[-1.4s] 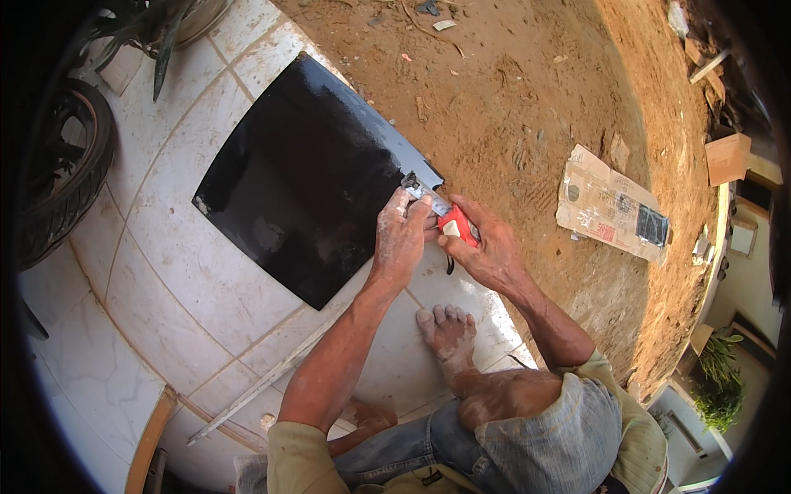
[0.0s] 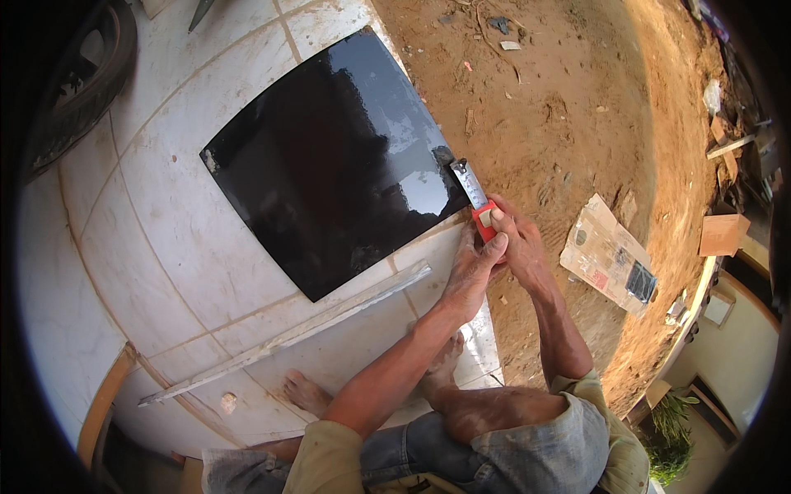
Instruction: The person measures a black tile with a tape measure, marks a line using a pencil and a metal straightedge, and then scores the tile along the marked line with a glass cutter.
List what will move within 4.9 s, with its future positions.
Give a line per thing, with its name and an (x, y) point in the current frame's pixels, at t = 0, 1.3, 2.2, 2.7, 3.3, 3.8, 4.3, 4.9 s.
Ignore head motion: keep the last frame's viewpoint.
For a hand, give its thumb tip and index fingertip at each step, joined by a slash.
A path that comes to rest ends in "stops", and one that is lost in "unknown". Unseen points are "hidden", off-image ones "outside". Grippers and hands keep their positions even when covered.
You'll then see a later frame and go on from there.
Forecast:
red tape measure: (487, 221) (279, 281) (261, 253) (451, 235) (467, 233) (477, 231) (462, 235) (457, 230)
glossy black tile: (334, 161) (330, 167) (310, 144) stops
slim metal marking tool: hidden (495, 185) (477, 177) (519, 203) hidden hidden hidden hidden
left hand: (500, 233)/(492, 212) (267, 284)/(269, 257) (258, 249)/(255, 215) (461, 235)/(444, 216) (478, 238)/(463, 217) (461, 282)/(433, 240) (425, 291)/(420, 274) (466, 252)/(431, 229)
right hand: (494, 210)/(491, 200) (475, 186)/(475, 185) (458, 182)/(465, 178) (490, 206)/(499, 198) (467, 276)/(483, 222) (470, 257)/(492, 222) (461, 260)/(480, 226) (459, 270)/(477, 224)

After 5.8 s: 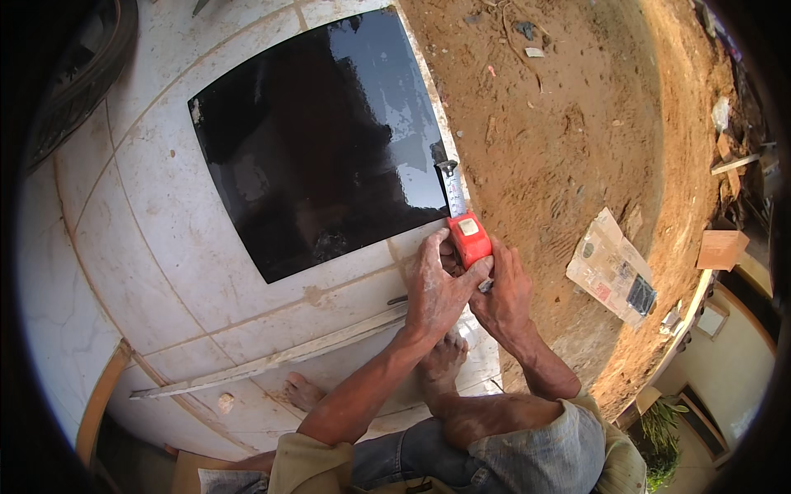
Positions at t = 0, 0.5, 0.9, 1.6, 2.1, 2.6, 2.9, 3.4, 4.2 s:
slim metal marking tool: hidden (507, 279) (515, 265) (528, 241) (538, 185) (529, 151) (523, 142) (519, 142) (510, 144)
right hand: (472, 282)/(492, 235) (472, 284)/(497, 237) (539, 212)/(537, 205) (532, 230)/(518, 214) (536, 190)/(534, 179) (504, 166)/(486, 146) (488, 165)/(478, 148) (489, 168)/(480, 155) (483, 169)/(471, 159)

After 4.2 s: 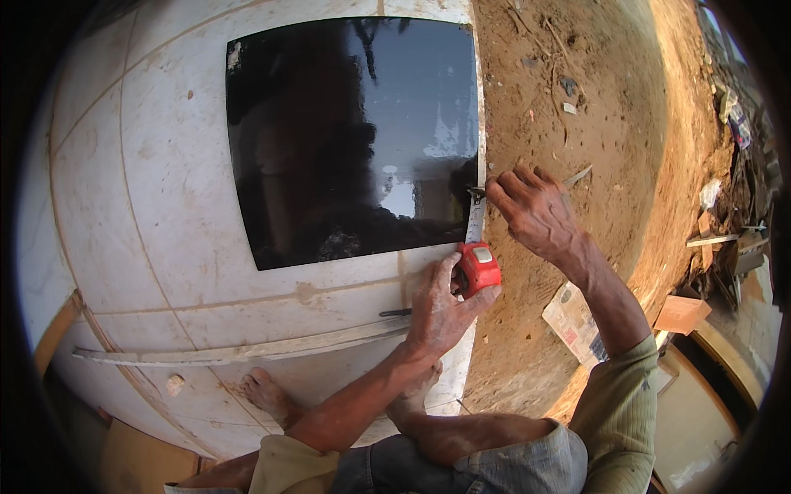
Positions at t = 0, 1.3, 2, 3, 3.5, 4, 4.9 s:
red tape measure: (478, 268) (477, 268) (473, 265) (323, 294) (276, 296) (274, 294) (284, 298)
slim metal marking tool: (535, 188) (532, 187) (515, 229) (351, 281) (310, 286) (347, 275) (345, 244)
left hand: (496, 292)/(462, 252) (494, 293)/(462, 254) (486, 287)/(457, 253) (346, 316)/(308, 274) (290, 306)/(270, 276) (287, 301)/(268, 280) (302, 293)/(262, 286)
right hand: (504, 203)/(497, 192) (504, 205)/(489, 195) (518, 240)/(518, 231) (354, 285)/(347, 278) (320, 296)/(316, 288) (363, 291)/(354, 277) (364, 254)/(354, 243)

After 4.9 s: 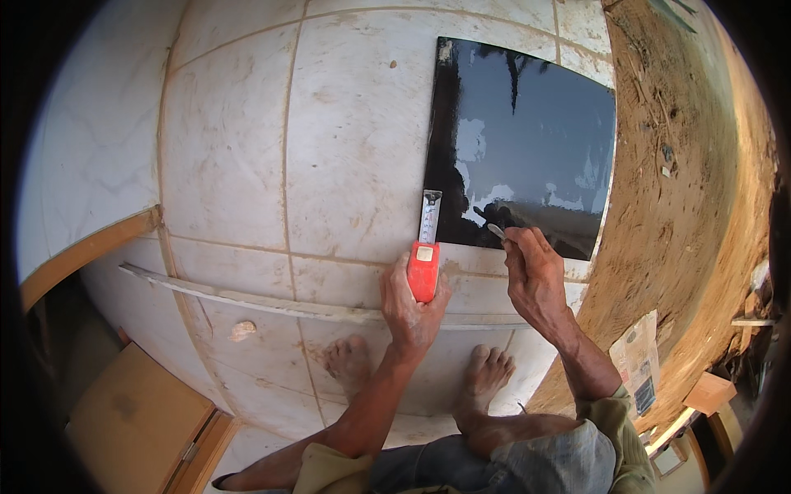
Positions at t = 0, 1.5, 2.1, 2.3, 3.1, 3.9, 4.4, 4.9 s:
red tape measure: (423, 270) (414, 261) (411, 262) (411, 261) (410, 264) (411, 262) (378, 263) (317, 219)
long metal straightedge: (321, 311) (321, 311) (321, 311) (321, 311) (321, 311) (321, 311) (321, 311) (339, 298)
slim metal marking tool: (501, 235) (495, 185) (488, 190) (487, 189) (497, 187) (502, 197) (531, 233) (557, 321)
left hand: (437, 271)/(409, 253) (451, 285)/(416, 257) (452, 287)/(418, 256) (453, 287)/(419, 256) (452, 285)/(419, 256) (454, 286)/(418, 256) (415, 276)/(378, 255) (335, 207)/(308, 194)
right hand: (513, 247)/(510, 235) (483, 202)/(468, 185) (474, 208)/(459, 189) (468, 210)/(457, 193) (491, 204)/(477, 188) (487, 212)/(479, 202) (528, 239)/(535, 225) (511, 331)/(510, 312)

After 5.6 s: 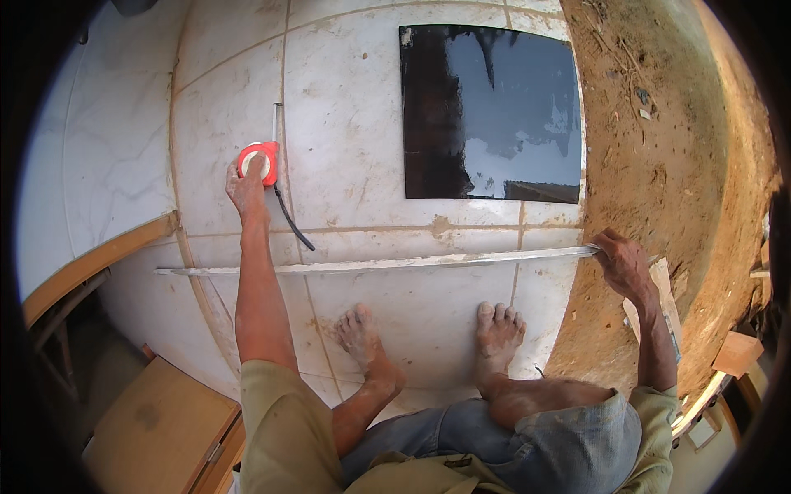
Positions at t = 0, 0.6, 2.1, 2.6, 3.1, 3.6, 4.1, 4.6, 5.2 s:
red tape measure: (257, 164) (237, 172) stops
long metal straightedge: (386, 263) (376, 249) hidden hidden hidden (567, 203) (514, 200) (520, 217) (520, 211)
slim metal marking tool: hidden hidden hidden (747, 273) (701, 244) (658, 223) (629, 194) (623, 191) (620, 184)
left hand: (258, 153)/(244, 153) (302, 187)/(274, 165) unknown
right hand: (596, 252)/(597, 246) (624, 237)/(619, 228) unknown

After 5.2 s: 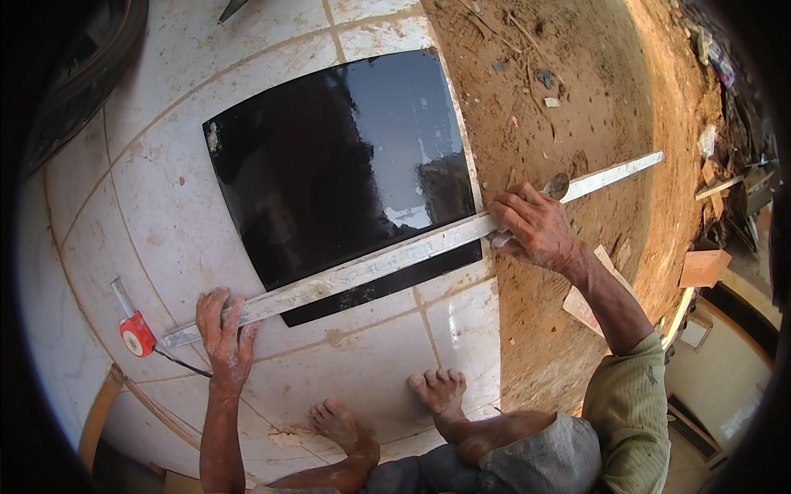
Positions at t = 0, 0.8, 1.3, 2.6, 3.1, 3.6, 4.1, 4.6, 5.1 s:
long metal straightedge: (426, 246) (420, 250) (400, 256) (381, 265) (382, 264) (381, 266) (382, 264) (394, 257) (414, 246)

